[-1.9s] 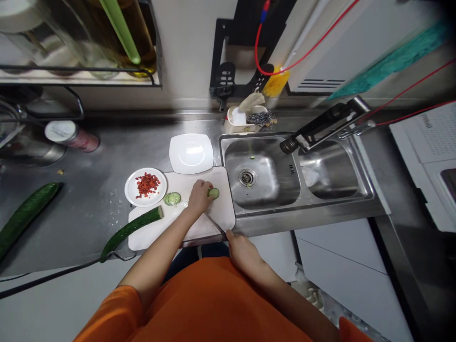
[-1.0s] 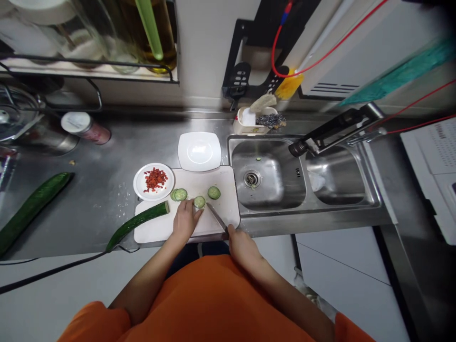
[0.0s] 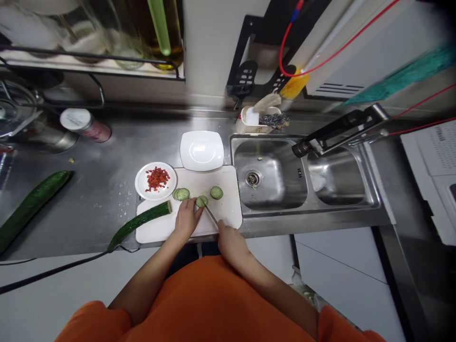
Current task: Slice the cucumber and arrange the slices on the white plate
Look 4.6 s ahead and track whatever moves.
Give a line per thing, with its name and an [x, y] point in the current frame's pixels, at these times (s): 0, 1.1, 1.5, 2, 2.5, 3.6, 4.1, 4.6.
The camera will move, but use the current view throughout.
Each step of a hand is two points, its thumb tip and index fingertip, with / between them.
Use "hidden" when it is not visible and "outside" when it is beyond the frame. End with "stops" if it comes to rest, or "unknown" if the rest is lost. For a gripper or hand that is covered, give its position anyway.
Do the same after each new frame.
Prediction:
black-handled kitchen knife: [214, 220] [222, 227] [222, 225] [223, 224] [223, 224] [223, 217] [215, 214] [214, 214]
round cucumber slice: [202, 201] [204, 200] [197, 199] [184, 194] stops
round cucumber slice: [216, 192] [216, 192] [216, 192] [216, 192] [216, 192] [203, 198] stops
left hand: [200, 207]/[198, 198] [201, 202]/[202, 194] [193, 197]/[193, 200] [182, 188]/[182, 184] [213, 194]/[213, 188] [201, 204]/[199, 195] stops
right hand: [228, 235]/[219, 230] [243, 252]/[233, 245] [244, 248]/[233, 242] [243, 245]/[233, 239] [243, 246]/[232, 238] [239, 237]/[230, 230] [226, 231]/[220, 226] [225, 231]/[219, 226]

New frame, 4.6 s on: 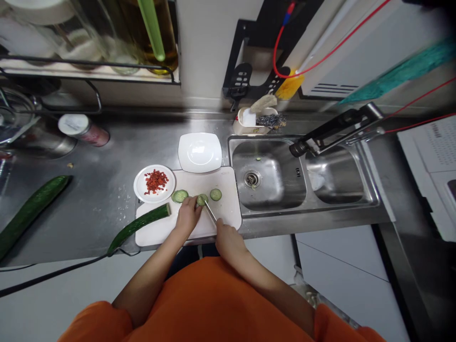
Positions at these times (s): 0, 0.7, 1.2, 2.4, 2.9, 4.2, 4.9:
black-handled kitchen knife: [213, 216] [212, 216] [219, 226] [224, 222] [230, 222] [214, 216] [213, 213]
round cucumber slice: [202, 199] [202, 199] [202, 199] hidden [181, 195] stops
round cucumber slice: [215, 194] [215, 194] [215, 194] [215, 194] [216, 195] [202, 197] [202, 197]
left hand: [199, 205]/[199, 196] [199, 205]/[200, 197] [201, 203]/[200, 194] [190, 192]/[189, 187] [214, 200]/[213, 191] [200, 205]/[201, 198] [200, 205]/[201, 198]
right hand: [224, 232]/[218, 228] [222, 232]/[216, 225] [237, 249]/[228, 242] [245, 244]/[234, 237] [250, 247]/[239, 240] [226, 229]/[219, 224] [224, 229]/[218, 223]

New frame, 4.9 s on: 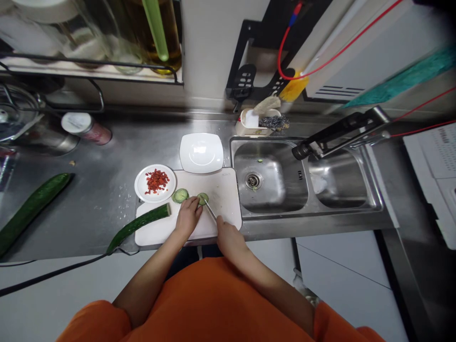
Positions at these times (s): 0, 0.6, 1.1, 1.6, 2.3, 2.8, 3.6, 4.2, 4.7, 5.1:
black-handled kitchen knife: [213, 215] [214, 217] [226, 230] [243, 208] [239, 202] [240, 222] stops
square white plate: [201, 153] [201, 153] [201, 153] [201, 153] [201, 153] [202, 153] [212, 188] [213, 193] stops
round cucumber slice: [202, 198] [203, 198] [203, 199] [205, 200] [183, 195] stops
left hand: [200, 206]/[201, 199] [200, 205]/[201, 199] [201, 204]/[200, 194] [201, 198]/[202, 196] [177, 194]/[178, 193] [184, 168]/[181, 168] [195, 204]/[191, 202] [193, 208]/[187, 206] [183, 197]/[178, 197] [181, 198]/[176, 197]
right hand: [224, 231]/[218, 225] [224, 233]/[217, 226] [241, 247]/[232, 241] [240, 229]/[237, 212] [234, 220]/[230, 205] [228, 166]/[228, 167] [238, 198]/[235, 198] [238, 205]/[235, 203] [235, 207]/[233, 199] [230, 207]/[228, 198]

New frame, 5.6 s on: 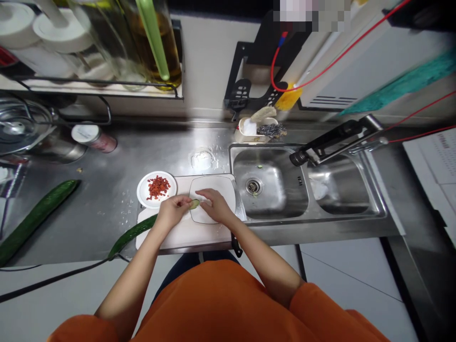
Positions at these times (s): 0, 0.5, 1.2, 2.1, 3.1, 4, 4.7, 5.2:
round cucumber slice: [194, 203] [206, 201] hidden hidden hidden hidden hidden hidden
cucumber half slice: hidden hidden hidden hidden hidden hidden [186, 202] [204, 204]
left hand: [193, 202]/[191, 203] [204, 192]/[204, 200] [206, 186]/[207, 183] [209, 190]/[211, 187] [210, 187]/[212, 183] [181, 205]/[177, 201] [185, 204]/[182, 207] [200, 195]/[204, 202]
right hand: [202, 202]/[196, 195] [210, 198]/[207, 199] [216, 193]/[213, 193] [218, 207]/[212, 198] [217, 206]/[211, 196] [215, 213]/[211, 203] [202, 208]/[197, 200] [208, 204]/[206, 203]

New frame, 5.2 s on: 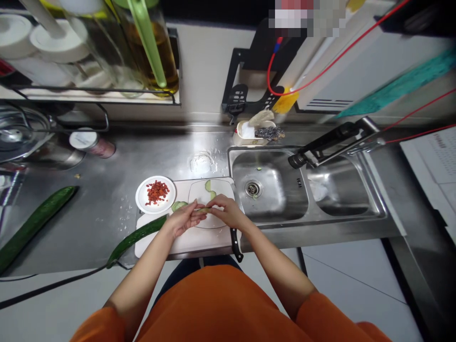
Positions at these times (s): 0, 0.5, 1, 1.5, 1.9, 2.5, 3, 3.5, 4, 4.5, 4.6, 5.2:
cucumber half slice: [203, 209] [207, 196] stops
cucumber half slice: [208, 210] [215, 190] stops
cucumber half slice: hidden hidden hidden hidden hidden hidden hidden [182, 206] [195, 208] [211, 211] [212, 210] [221, 206]
cucumber half slice: hidden hidden hidden hidden hidden hidden hidden hidden [200, 207] [216, 211] [219, 209] [227, 200]
left hand: [199, 200]/[203, 206] [205, 195]/[201, 193] [202, 194]/[200, 191] [202, 194]/[201, 191] [201, 193]/[202, 192] [202, 193]/[203, 192] [177, 209]/[175, 205] [178, 209]/[176, 209] [196, 209]/[191, 211] [210, 208]/[210, 205] [212, 208]/[211, 203] [217, 207]/[217, 204]
right hand: [207, 208]/[205, 208] [217, 190]/[214, 191] [217, 187]/[214, 188] [216, 186]/[215, 188] [216, 186]/[215, 185] [217, 194]/[215, 193] [219, 209]/[214, 207] [213, 217]/[208, 215] [201, 207]/[197, 205] [218, 210]/[215, 210] [222, 208]/[219, 209] [231, 199]/[229, 199]

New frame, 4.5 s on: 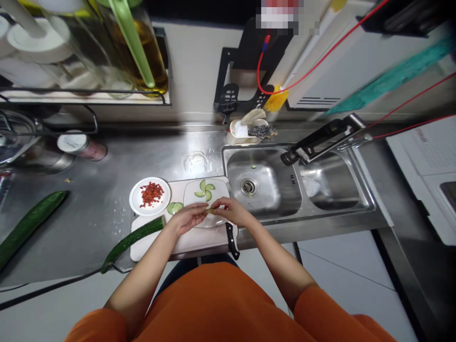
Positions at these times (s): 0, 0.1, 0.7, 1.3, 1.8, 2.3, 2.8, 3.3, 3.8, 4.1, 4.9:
cucumber half slice: [207, 210] [207, 210] [217, 205] stops
cucumber half slice: [212, 210] [215, 208] [222, 199] stops
left hand: [205, 207]/[206, 204] [207, 207]/[206, 202] [212, 206]/[213, 203] [214, 205]/[215, 205] [217, 207]/[215, 208] [217, 206]/[214, 208] [217, 206]/[214, 208] [217, 206]/[214, 208] [194, 210]/[194, 205] [177, 210]/[175, 203] [176, 211]/[179, 210]
right hand: [213, 209]/[210, 210] [217, 207]/[215, 208] [226, 197]/[225, 198] [226, 196]/[227, 197] [223, 212]/[222, 201] [224, 212]/[222, 200] [223, 212]/[222, 200] [222, 212]/[220, 201] [222, 214]/[221, 203] [212, 222]/[211, 211] [194, 217]/[190, 209]

